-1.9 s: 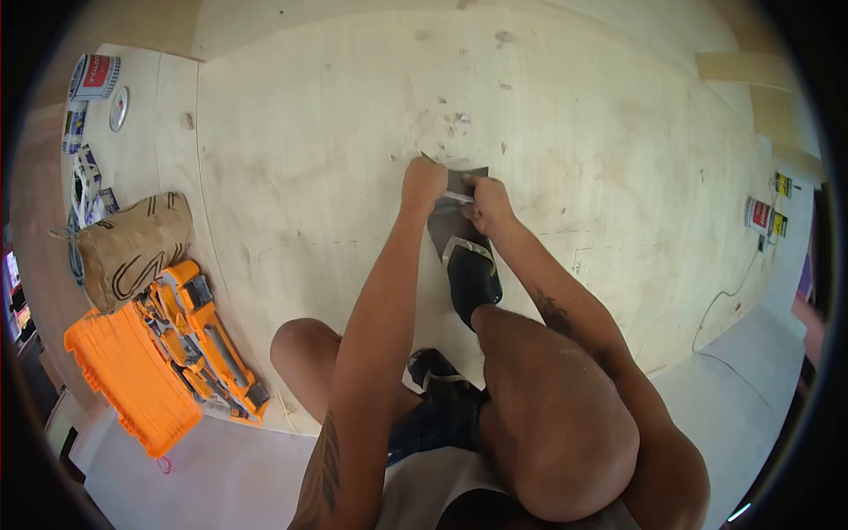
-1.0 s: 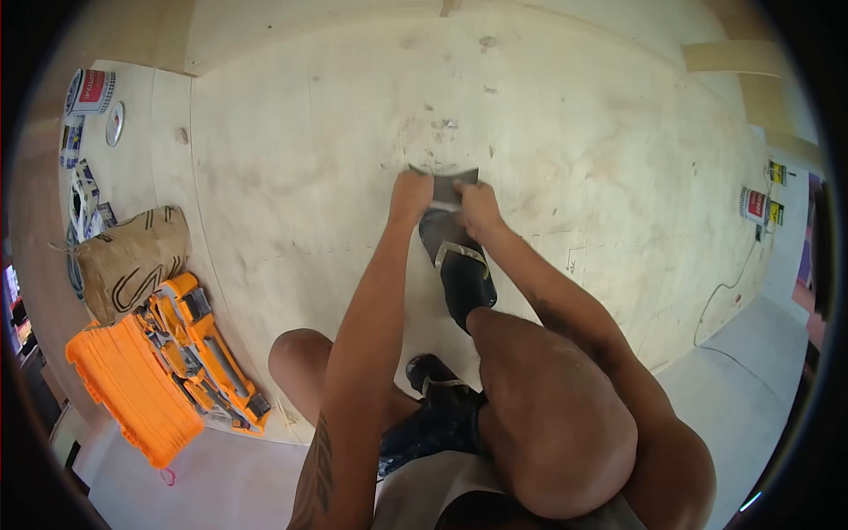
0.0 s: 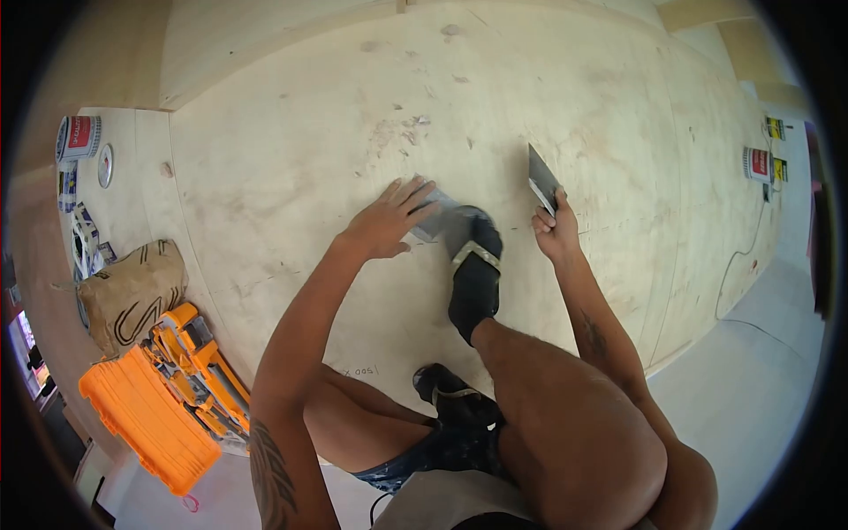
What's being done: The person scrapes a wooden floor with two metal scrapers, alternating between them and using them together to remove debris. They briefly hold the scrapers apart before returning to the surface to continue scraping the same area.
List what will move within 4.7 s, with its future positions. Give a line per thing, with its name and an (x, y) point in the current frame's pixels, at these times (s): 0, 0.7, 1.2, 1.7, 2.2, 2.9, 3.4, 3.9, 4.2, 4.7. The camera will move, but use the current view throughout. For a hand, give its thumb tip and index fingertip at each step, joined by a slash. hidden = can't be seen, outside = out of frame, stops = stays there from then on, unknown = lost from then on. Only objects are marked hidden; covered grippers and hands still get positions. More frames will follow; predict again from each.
large dark metal scraper: (543, 180) (543, 202) (502, 211) (431, 231) (425, 226) (418, 225) (420, 225) (409, 200) (404, 201) (434, 230)
small light-grey metal scraper: (432, 216) (410, 181) (431, 201) stops
left hand: (408, 228)/(435, 197) (399, 193)/(397, 188) (417, 234)/(435, 246) (418, 231)/(428, 239) (409, 222)/(410, 228) (406, 220)/(409, 230) (404, 216)/(409, 230) (399, 202)/(405, 221) (391, 201)/(392, 220) (420, 223)/(423, 241)
right hand: (558, 185)/(549, 189) (560, 200)/(553, 208) (520, 200)/(512, 208) (440, 215)/(444, 228) (432, 205)/(436, 216) (426, 202)/(433, 214) (424, 207)/(430, 218) (417, 188)/(424, 204) (415, 196)/(421, 207) (440, 210)/(447, 224)

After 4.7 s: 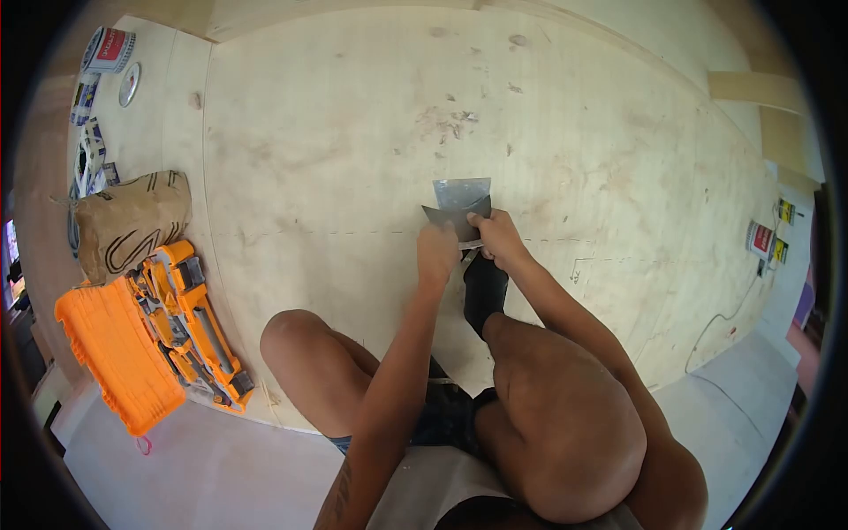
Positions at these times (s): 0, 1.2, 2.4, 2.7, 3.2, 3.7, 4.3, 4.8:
large dark metal scraper: (458, 224) (453, 192) (462, 200) (474, 207) (480, 185) (485, 216) (492, 193) (488, 190)
left hand: (446, 214)/(443, 231) (439, 186)/(433, 205) (455, 189)/(444, 200) (466, 188)/(453, 202) (467, 175)/(456, 190) (472, 194)/(461, 208) (482, 180)/(466, 190) (481, 171)/(467, 182)
right hand: (470, 207)/(473, 221) (461, 184)/(463, 198) (475, 187)/(475, 198) (485, 188)/(483, 201) (486, 178)/(488, 191) (496, 196)/(495, 209) (498, 185)/(496, 197) (495, 181)/(495, 192)

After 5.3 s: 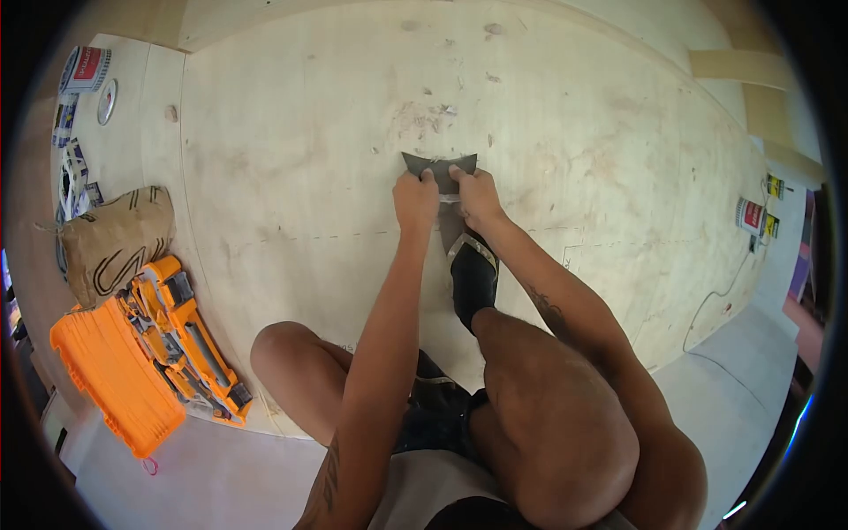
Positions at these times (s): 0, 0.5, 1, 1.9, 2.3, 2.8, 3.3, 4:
large dark metal scraper: (441, 175) (433, 220) (434, 212) (458, 224) (460, 226) (464, 180) (376, 181) (417, 204)
small light-grey metal scraper: (447, 189) (447, 189) (447, 189) (447, 189) (447, 189) (447, 189) (450, 186) (530, 149)
left hand: (426, 173)/(419, 187) (420, 204)/(411, 218) (420, 205)/(425, 215) (445, 208)/(440, 221) (446, 207)/(438, 222) (448, 169)/(440, 188) (380, 187)/(375, 173) (386, 185)/(399, 169)
right hand: (454, 169)/(455, 183) (443, 199)/(448, 210) (448, 197)/(448, 210) (470, 209)/(474, 225) (470, 208)/(470, 217) (479, 171)/(476, 185) (455, 217)/(460, 178) (545, 139)/(540, 150)

